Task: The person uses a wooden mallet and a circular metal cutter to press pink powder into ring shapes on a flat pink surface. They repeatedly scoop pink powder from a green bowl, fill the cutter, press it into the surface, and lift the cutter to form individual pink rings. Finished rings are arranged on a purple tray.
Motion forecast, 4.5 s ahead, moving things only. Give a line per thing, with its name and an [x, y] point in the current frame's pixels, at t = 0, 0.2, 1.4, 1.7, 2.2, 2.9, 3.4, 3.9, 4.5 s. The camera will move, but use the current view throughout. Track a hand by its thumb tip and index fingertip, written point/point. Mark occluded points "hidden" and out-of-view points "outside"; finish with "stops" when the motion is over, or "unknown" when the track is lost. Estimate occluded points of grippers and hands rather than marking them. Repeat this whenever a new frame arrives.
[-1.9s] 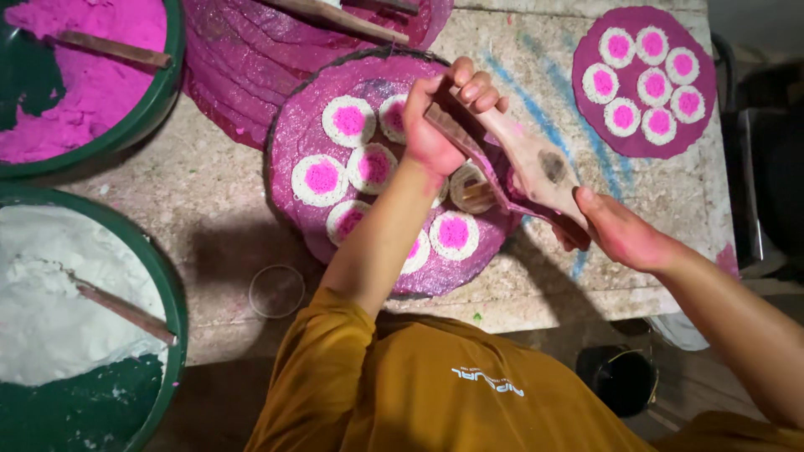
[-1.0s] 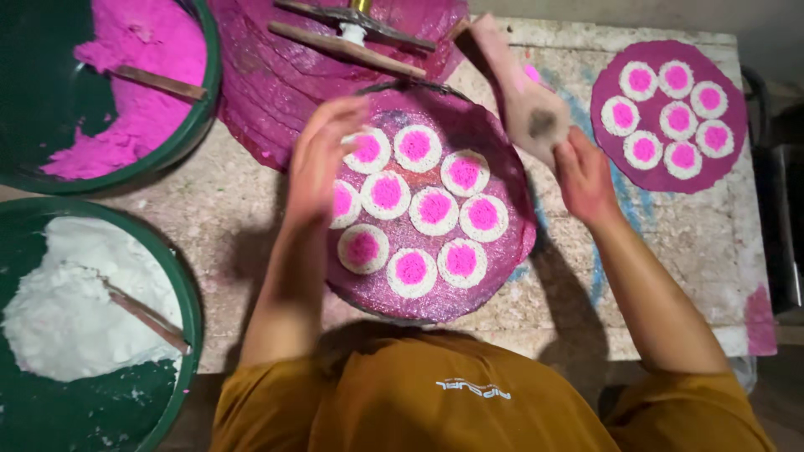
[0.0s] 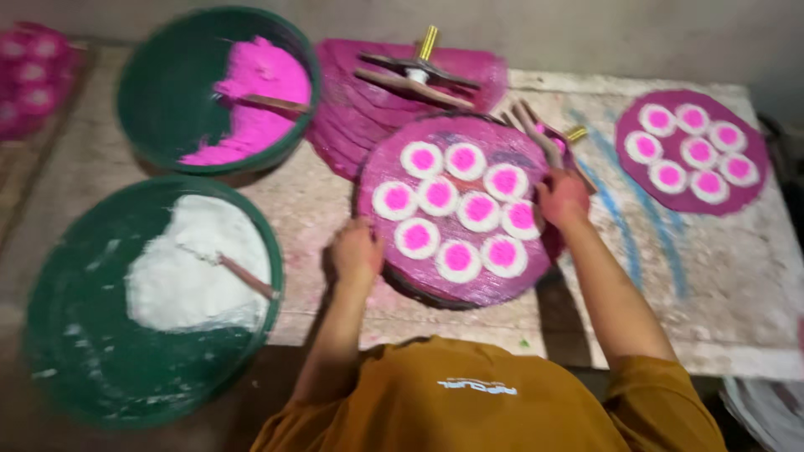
wooden dough press with brass nozzle and pink dough: [550, 144] [550, 144] [550, 144] [550, 144] [587, 150] [636, 123] [485, 200] [434, 210] [438, 206]
thin white ring mold: [359, 280] [359, 280] [359, 280] [359, 280] [359, 280] [396, 254] [430, 235] stops
purple mesh sheet with ten white-and-pink rounds: [459, 211] [471, 222] [657, 240] [712, 251] stops
left hand: [379, 229]/[370, 225] [393, 234]/[383, 219] [609, 171]/[614, 162] [670, 189]/[680, 184] [506, 191]/[510, 179] [379, 258]/[373, 254] [404, 171]/[420, 165] [330, 178]/[357, 186] [348, 170]/[369, 183]
right hand: [536, 188]/[545, 180] [552, 199]/[560, 194] [793, 230]/[799, 230] outside [628, 201]/[655, 171] [613, 184]/[610, 171] [537, 220]/[521, 249] [463, 202]/[474, 228] [464, 204]/[476, 208]

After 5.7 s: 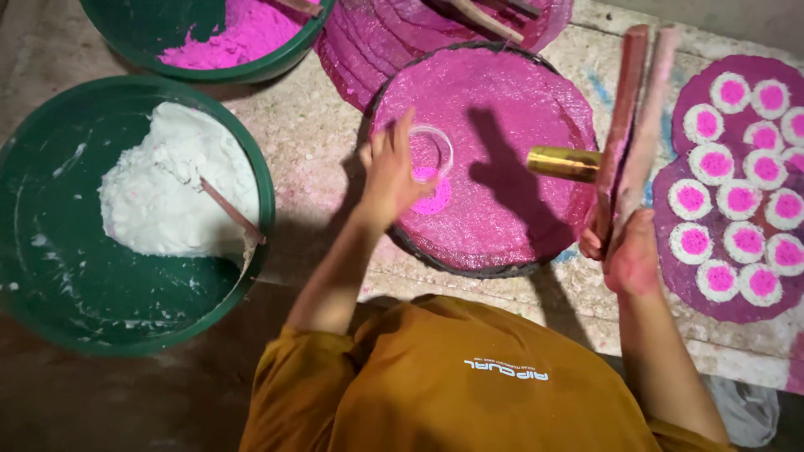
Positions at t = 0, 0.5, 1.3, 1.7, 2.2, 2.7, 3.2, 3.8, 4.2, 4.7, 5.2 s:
wooden dough press with brass nozzle and pink dough: [624, 163] [457, 384] [427, 285] [429, 203] [222, 149] [57, 42] outside outside [106, 53] [112, 117] [170, 162]
thin white ring mold: [426, 153] [405, 120] stops
wooden spatula for pink dough: [299, 5] [299, 5] [299, 5] [299, 5] [299, 5] outside [299, 15] [247, 69] [288, 34] [323, 74] [291, 131]
left hand: [438, 181]/[407, 106] [436, 449]/[484, 400] [339, 349]/[398, 340] [431, 273]/[447, 255] [246, 179]/[207, 135] [63, 69]/[62, 53] outside outside [67, 61]/[73, 31] [93, 147]/[89, 123] [161, 188]/[154, 153]
right hand: [649, 201]/[595, 220] [507, 387]/[546, 306] [585, 223]/[597, 221] [490, 233]/[493, 204] [340, 236]/[326, 222] outside outside [183, 54]/[154, 41] [90, 2]/[71, 3] [88, 131]/[41, 116] [6, 212]/outside

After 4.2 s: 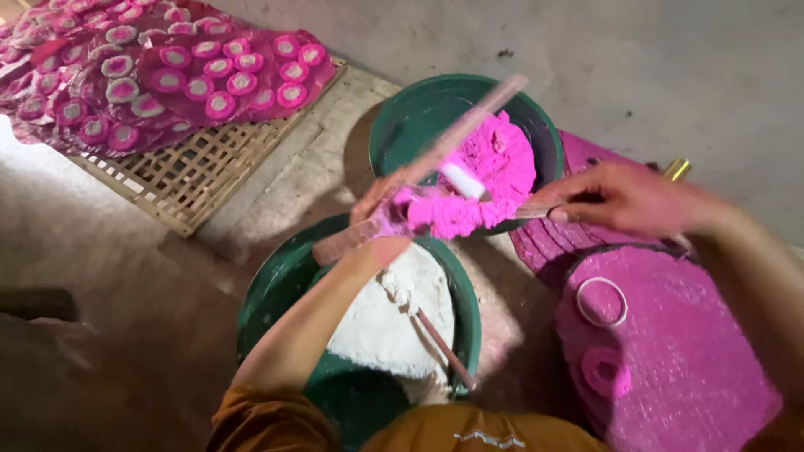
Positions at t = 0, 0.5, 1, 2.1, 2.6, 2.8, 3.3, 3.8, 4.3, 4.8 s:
wooden dough press with brass nozzle and pink dough: [415, 198] [400, 250] [422, 294] [411, 293] [387, 219] [395, 217] [390, 165] [450, 202] outside outside
wooden spatula for pink dough: [534, 211] [570, 255] [530, 291] [524, 290] [448, 285] [479, 240] [468, 228] [459, 208] [450, 189] [450, 189]
left hand: [423, 212]/[425, 190] [414, 275]/[411, 253] [435, 315]/[440, 286] [424, 297]/[418, 260] [392, 228]/[379, 193] [407, 236]/[375, 184] [408, 197]/[374, 150] [445, 247]/[462, 229] [561, 446]/[561, 421] outside
right hand: [545, 218]/[514, 208] [538, 311]/[500, 287] [473, 358]/[430, 334] [461, 344]/[447, 325] [455, 327]/[438, 286] [496, 290]/[484, 258] [475, 251]/[469, 222] [534, 198]/[544, 91] outside outside

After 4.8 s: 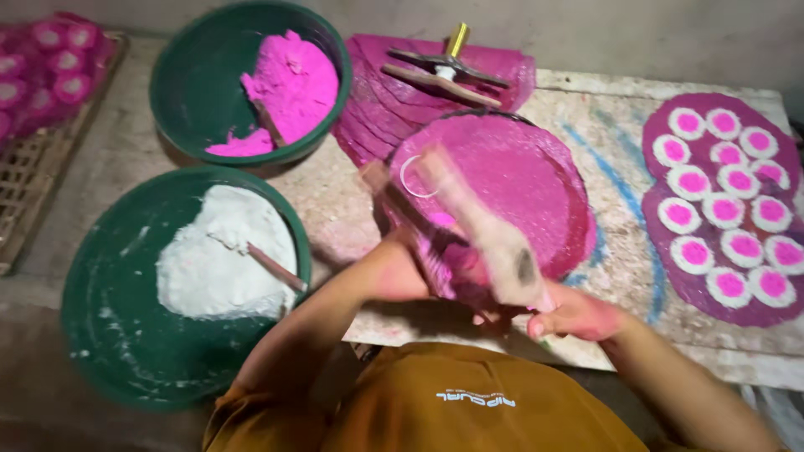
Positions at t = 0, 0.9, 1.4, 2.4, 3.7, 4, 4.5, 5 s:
wooden dough press with brass nozzle and pink dough: [477, 257] [618, 212] [615, 219] [477, 183] [481, 181] [578, 158] [619, 188] [617, 192]
thin white ring mold: [422, 176] [422, 176] [451, 217] [438, 202] [438, 202] [438, 202] [445, 154] [434, 133]
round dark tray covered with pink mesh: [490, 201] [498, 191] [496, 187] [496, 187] [496, 187] [496, 187] [496, 187] [502, 184]
left hand: [462, 255]/[478, 246] [443, 242]/[398, 195] [460, 235]/[440, 176] [395, 140]/[405, 127] [406, 139]/[422, 133] [447, 204]/[440, 156] [444, 208]/[431, 147] [427, 205]/[422, 172]
right hand: [526, 336]/[482, 274] [591, 290]/[578, 257] [585, 286]/[577, 258] [518, 188]/[514, 238] [516, 195]/[525, 208] [618, 182]/[587, 205] [659, 223]/[600, 214] [656, 231]/[601, 214]

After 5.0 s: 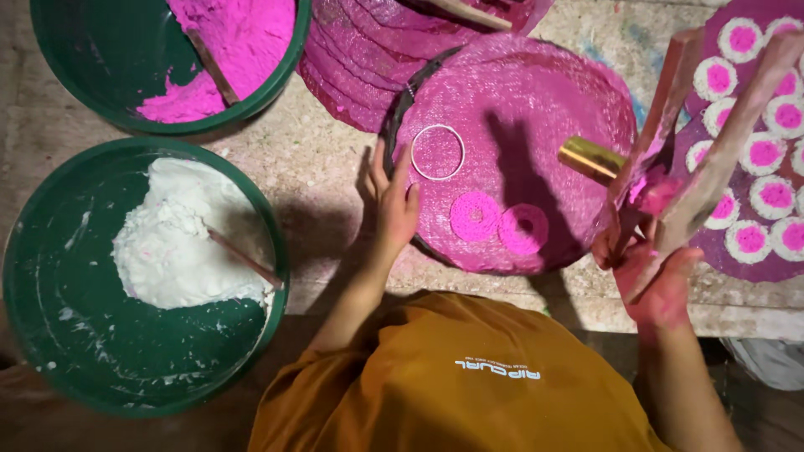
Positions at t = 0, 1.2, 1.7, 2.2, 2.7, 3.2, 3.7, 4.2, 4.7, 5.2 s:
wooden dough press with brass nozzle and pink dough: [660, 195] [479, 168] [461, 164] [443, 159] [468, 140] [545, 120] [671, 220] [688, 236] [703, 258] [578, 215]
thin white ring mold: [437, 152] [437, 152] [437, 152] [437, 152] [437, 152] [437, 152] [437, 152] [437, 152] [485, 206] [420, 114]
round dark tray covered with pink mesh: [509, 153] [508, 152] [508, 152] [508, 152] [508, 152] [508, 152] [492, 136] [498, 129] [486, 118] [486, 118]
left hand: [417, 186]/[409, 150] [343, 99]/[380, 110] [339, 111]/[369, 125] [322, 96]/[353, 114] [355, 87]/[404, 83] [401, 158]/[406, 131] [379, 163]/[386, 152] [438, 206]/[391, 169] [488, 232]/[467, 158] [509, 251]/[531, 119]
right hand: [707, 261]/[633, 215] [524, 178]/[538, 225] [489, 175]/[522, 209] [474, 173]/[484, 178] [505, 161]/[505, 160] [577, 157]/[553, 176] [683, 279]/[626, 242] [697, 298]/[638, 268] [701, 319]/[645, 288] [577, 287]/[588, 268]

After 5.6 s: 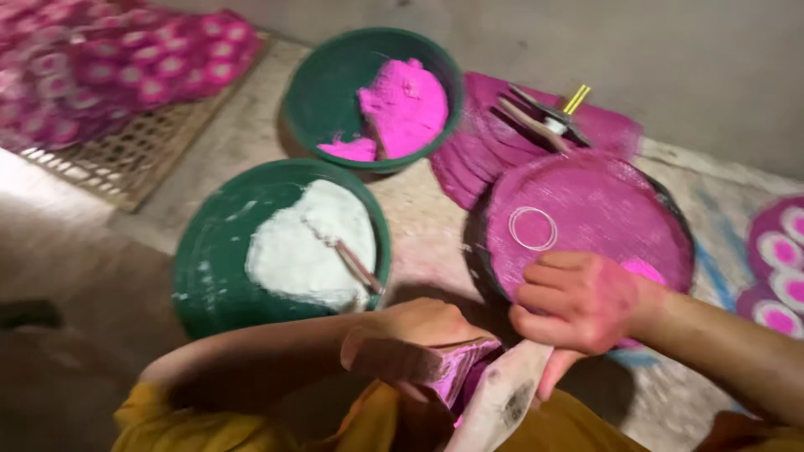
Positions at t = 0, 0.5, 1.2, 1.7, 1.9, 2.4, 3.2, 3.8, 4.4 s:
wooden dough press with brass nozzle and pink dough: [484, 383] [279, 300] [259, 84] [272, 85] [275, 81] [267, 88] [285, 184] [279, 191] [245, 180]
wooden spatula for pink dough: [374, 136] [374, 136] [362, 110] [411, 116] [387, 134] [352, 137] [383, 180] [422, 189] [435, 171]
left hand: [437, 402]/[483, 361] [263, 308]/[279, 287] [277, 99]/[279, 98] [294, 96]/[286, 89] [294, 97]/[283, 84] [288, 98]/[288, 97] [309, 201]/[308, 170] [292, 202]/[290, 177] [272, 187]/[274, 166]
right hand: [538, 403]/[528, 317] [324, 267]/[346, 288] [345, 99]/[349, 98] [382, 109]/[388, 113] [376, 132]/[381, 131] [333, 131]/[321, 124] [291, 191]/[283, 182] [330, 197]/[321, 187] [358, 176]/[345, 164]

